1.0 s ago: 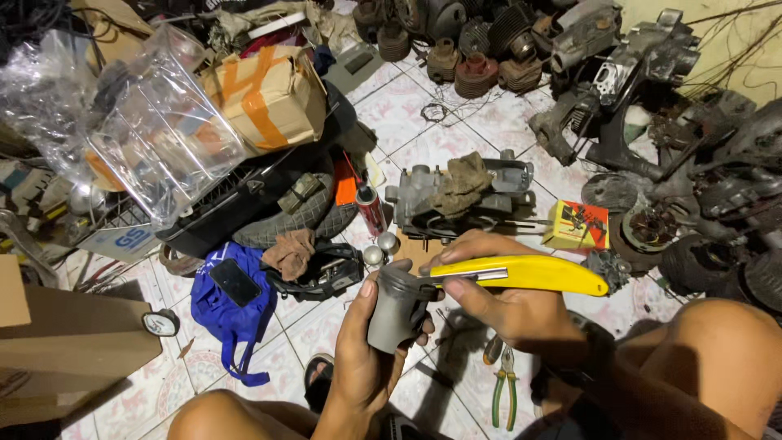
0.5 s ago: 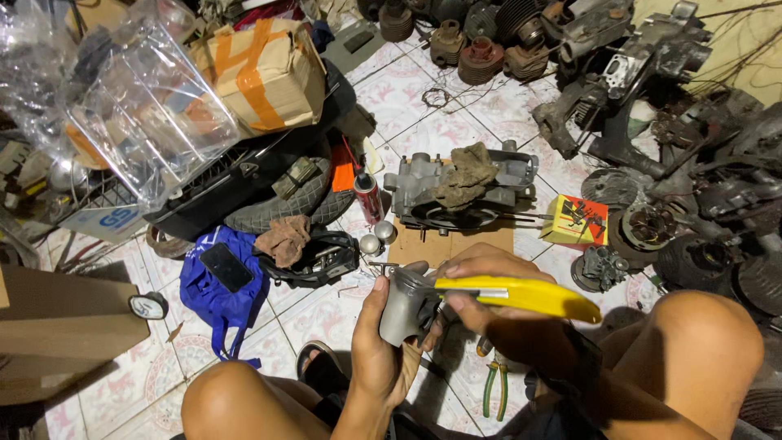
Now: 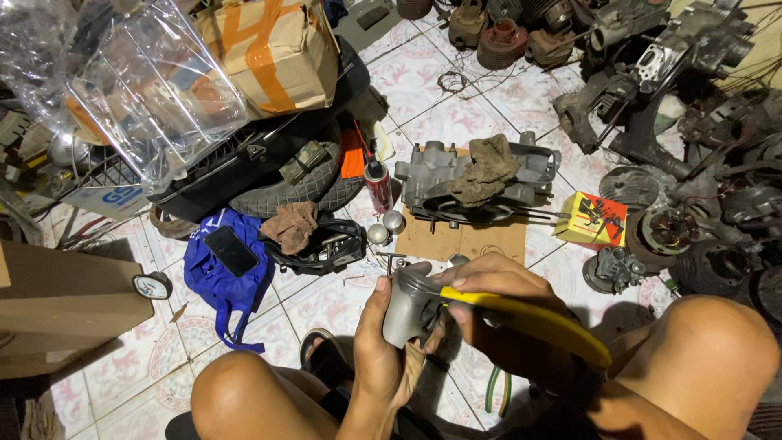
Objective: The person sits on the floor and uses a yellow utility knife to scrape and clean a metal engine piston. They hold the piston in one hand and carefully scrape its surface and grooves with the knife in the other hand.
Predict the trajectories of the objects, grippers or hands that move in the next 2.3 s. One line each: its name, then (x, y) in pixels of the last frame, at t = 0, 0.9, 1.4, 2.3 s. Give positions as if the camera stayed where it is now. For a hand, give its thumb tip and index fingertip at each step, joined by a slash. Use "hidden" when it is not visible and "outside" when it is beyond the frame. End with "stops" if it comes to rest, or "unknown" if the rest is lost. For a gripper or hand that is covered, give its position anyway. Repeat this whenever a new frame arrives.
metal engine piston: (409, 308) (406, 301) (401, 299) (395, 297)
yellow utility knife: (525, 319) (519, 320) (515, 312) (507, 307)
left hand: (384, 286)/(427, 274) (378, 279)/(428, 268) (376, 278)/(418, 275) (367, 277)/(414, 272)
right hand: (458, 314)/(455, 298) (456, 312)/(457, 290) (446, 308)/(446, 294) (437, 308)/(437, 285)

